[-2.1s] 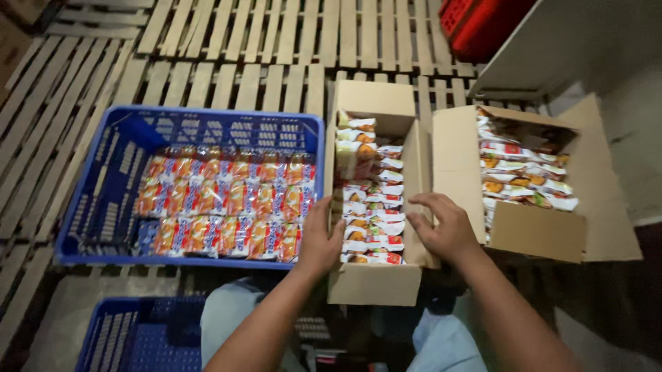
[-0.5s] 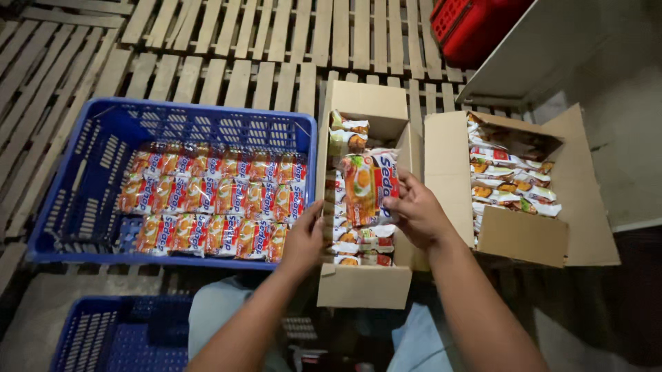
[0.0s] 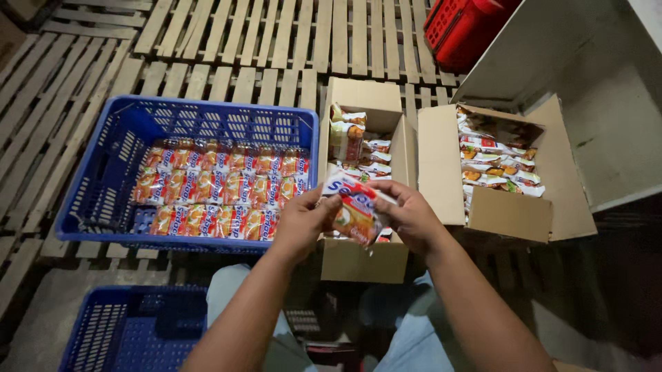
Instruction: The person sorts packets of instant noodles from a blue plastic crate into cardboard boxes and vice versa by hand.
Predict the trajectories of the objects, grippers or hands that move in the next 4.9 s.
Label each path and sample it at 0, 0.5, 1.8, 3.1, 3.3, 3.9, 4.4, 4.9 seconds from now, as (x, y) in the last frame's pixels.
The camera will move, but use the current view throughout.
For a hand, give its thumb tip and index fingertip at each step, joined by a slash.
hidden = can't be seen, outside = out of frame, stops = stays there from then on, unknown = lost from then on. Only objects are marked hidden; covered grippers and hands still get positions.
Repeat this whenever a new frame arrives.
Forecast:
Sedaap instant noodle packet: (356, 207) (328, 186) (137, 228) (152, 228) (159, 233) (145, 221) stops
left hand: (340, 202)/(340, 193) (327, 212)/(308, 189) (135, 218)/(137, 213) (153, 212)/(144, 202) (163, 241)/(157, 228) (148, 223)/(149, 210) (157, 242)/(151, 207) (154, 245)/(149, 240)
right hand: (373, 208)/(369, 190) (340, 215)/(349, 197) (303, 232)/(305, 211) (304, 230)/(305, 213) (305, 230)/(306, 214) (304, 232)/(305, 213) (305, 233)/(306, 215) (305, 240)/(304, 214)

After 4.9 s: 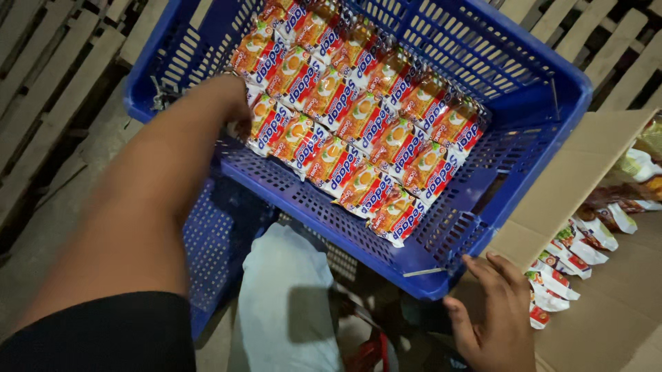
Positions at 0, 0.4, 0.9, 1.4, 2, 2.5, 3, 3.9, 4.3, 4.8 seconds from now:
Sedaap instant noodle packet: (636, 179) (636, 179) (636, 179) (636, 179) (636, 179) (636, 179) (611, 174) outside outside (363, 184)
left hand: (244, 145)/(241, 134) (245, 145)/(241, 125) (242, 138)/(243, 142) (247, 139)/(241, 120) (474, 271)/(474, 229) (497, 311)/(508, 254) (481, 301)/(506, 258) outside/(552, 353) outside (354, 193)/(333, 151)
right hand: (450, 305)/(469, 265) (456, 305)/(473, 265) (458, 298)/(479, 266) (455, 294)/(477, 262) (510, 330)/(502, 313) outside (594, 198)/(631, 198) outside outside (503, 329)/(526, 298)

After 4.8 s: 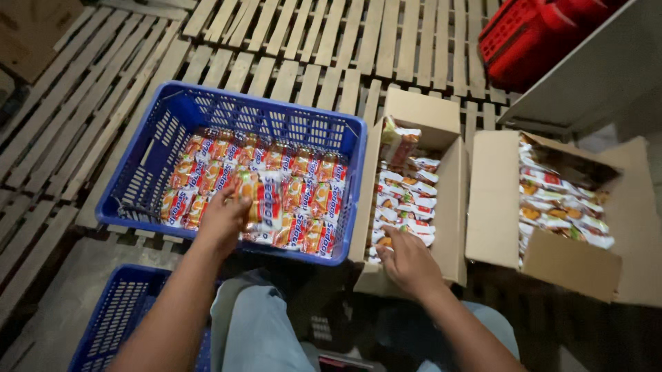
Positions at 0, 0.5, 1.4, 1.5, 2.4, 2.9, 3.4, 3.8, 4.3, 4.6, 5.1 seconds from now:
Sedaap instant noodle packet: (259, 202) (315, 166) (334, 167) stops
Sedaap instant noodle packet: (400, 144) (400, 144) (400, 144) (400, 144) (400, 144) (400, 144) (397, 141) (394, 151) (417, 242) (386, 286) (358, 247)
left hand: (252, 204)/(237, 193) (315, 164)/(306, 157) (329, 174)/(325, 165) (330, 172)/(323, 163) (363, 224)/(359, 204) (364, 261)/(356, 222) (358, 258)/(352, 230) (359, 258)/(352, 231) (366, 252)/(358, 217) (370, 258)/(369, 258) (349, 267)/(337, 230)
right hand: (379, 255)/(384, 233) (380, 250)/(379, 238) (382, 282)/(385, 273) (382, 284)/(385, 273) (380, 263)/(382, 261) (450, 187)/(440, 191) (425, 138)/(410, 155) (405, 154)/(398, 153) (430, 252)/(439, 239) (390, 294)/(401, 282) (381, 252)/(396, 243)

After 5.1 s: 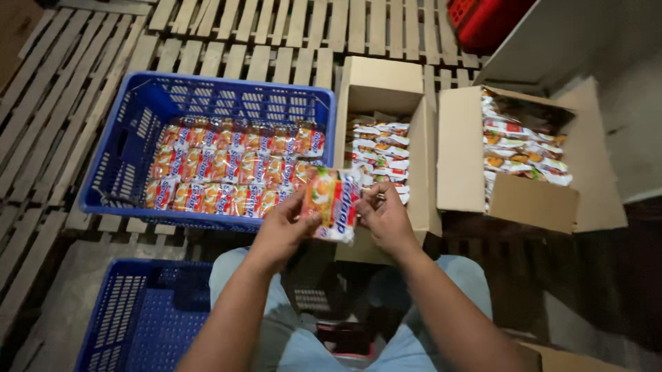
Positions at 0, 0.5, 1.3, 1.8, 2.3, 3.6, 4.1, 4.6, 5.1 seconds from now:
Sedaap instant noodle packet: (331, 204) (253, 139) (281, 140) stops
Sedaap instant noodle packet: hidden hidden hidden hidden hidden (374, 111) (373, 113) (394, 108) (364, 213)
left hand: (324, 222)/(312, 192) (248, 149)/(238, 135) (279, 145)/(270, 134) (282, 154)/(269, 137) (338, 186)/(330, 165) (349, 233)/(331, 187) (348, 233)/(330, 187) (347, 228)/(333, 187) (349, 203)/(344, 197)
right hand: (353, 206)/(367, 197) (344, 227)/(342, 204) (361, 263)/(364, 245) (358, 250)/(355, 220) (353, 224)/(352, 211) (395, 133)/(386, 130) (394, 128)/(390, 130) (414, 125)/(412, 127) (364, 267)/(370, 262)

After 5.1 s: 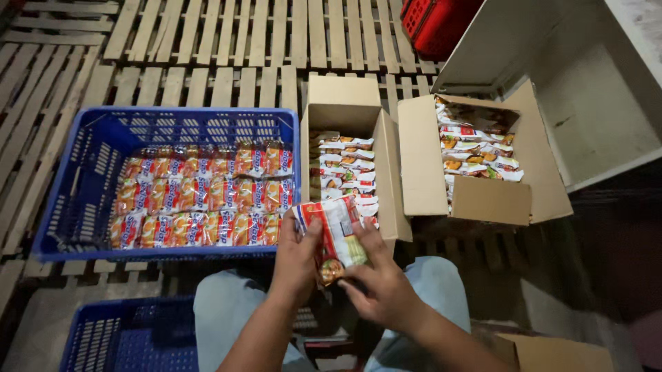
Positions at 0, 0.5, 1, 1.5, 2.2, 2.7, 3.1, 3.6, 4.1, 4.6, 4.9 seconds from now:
Sedaap instant noodle packet: (333, 238) (328, 221) (302, 207) (291, 211) (203, 165) (227, 164) (222, 160) stops
Sedaap instant noodle packet: hidden hidden hidden hidden hidden hidden hidden (346, 140) (346, 140) (338, 137) (332, 143)
left hand: (320, 226)/(314, 219) (321, 241)/(302, 210) (321, 244)/(303, 215) (274, 222)/(258, 196) (188, 170)/(188, 157) (215, 162)/(210, 158) (211, 158)/(204, 156) (294, 192)/(296, 185) (319, 223)/(308, 200) (309, 224)/(306, 200) (309, 224)/(305, 200)
right hand: (341, 289)/(346, 283) (336, 247)/(357, 224) (313, 241)/(313, 202) (301, 218)/(304, 219) (314, 247)/(322, 214) (330, 267)/(339, 221) (310, 246)/(320, 208) (305, 240)/(311, 213) (388, 218)/(388, 199) (360, 149)/(355, 153) (356, 160)/(351, 147)

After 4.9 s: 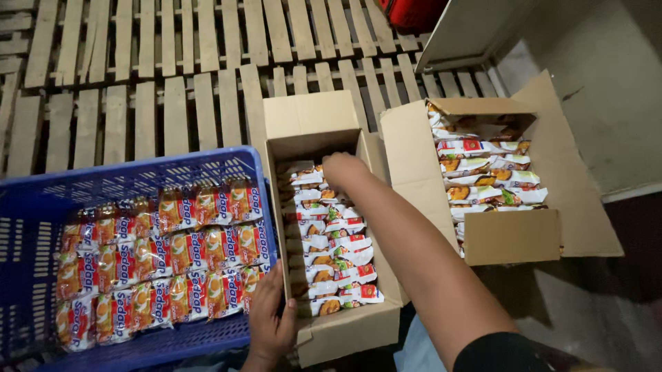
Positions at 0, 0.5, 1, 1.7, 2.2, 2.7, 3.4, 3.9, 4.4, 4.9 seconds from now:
Sedaap instant noodle packet: (308, 170) (309, 171) (334, 317) (315, 340) (254, 344) (119, 286) (133, 218) (148, 213) stops
left hand: (291, 304)/(282, 270) (292, 301)/(281, 269) (305, 320)/(303, 281) outside/(294, 334) (217, 368)/(217, 331) (108, 308)/(82, 278) (122, 222)/(118, 210) (143, 212)/(135, 204) (141, 223)/(136, 213) (305, 290)/(289, 261)
right hand: (339, 192)/(331, 174) (344, 182)/(335, 175) (383, 368)/(361, 353) outside outside/(320, 347) (282, 321)/(285, 270) (339, 257)/(339, 250) unknown

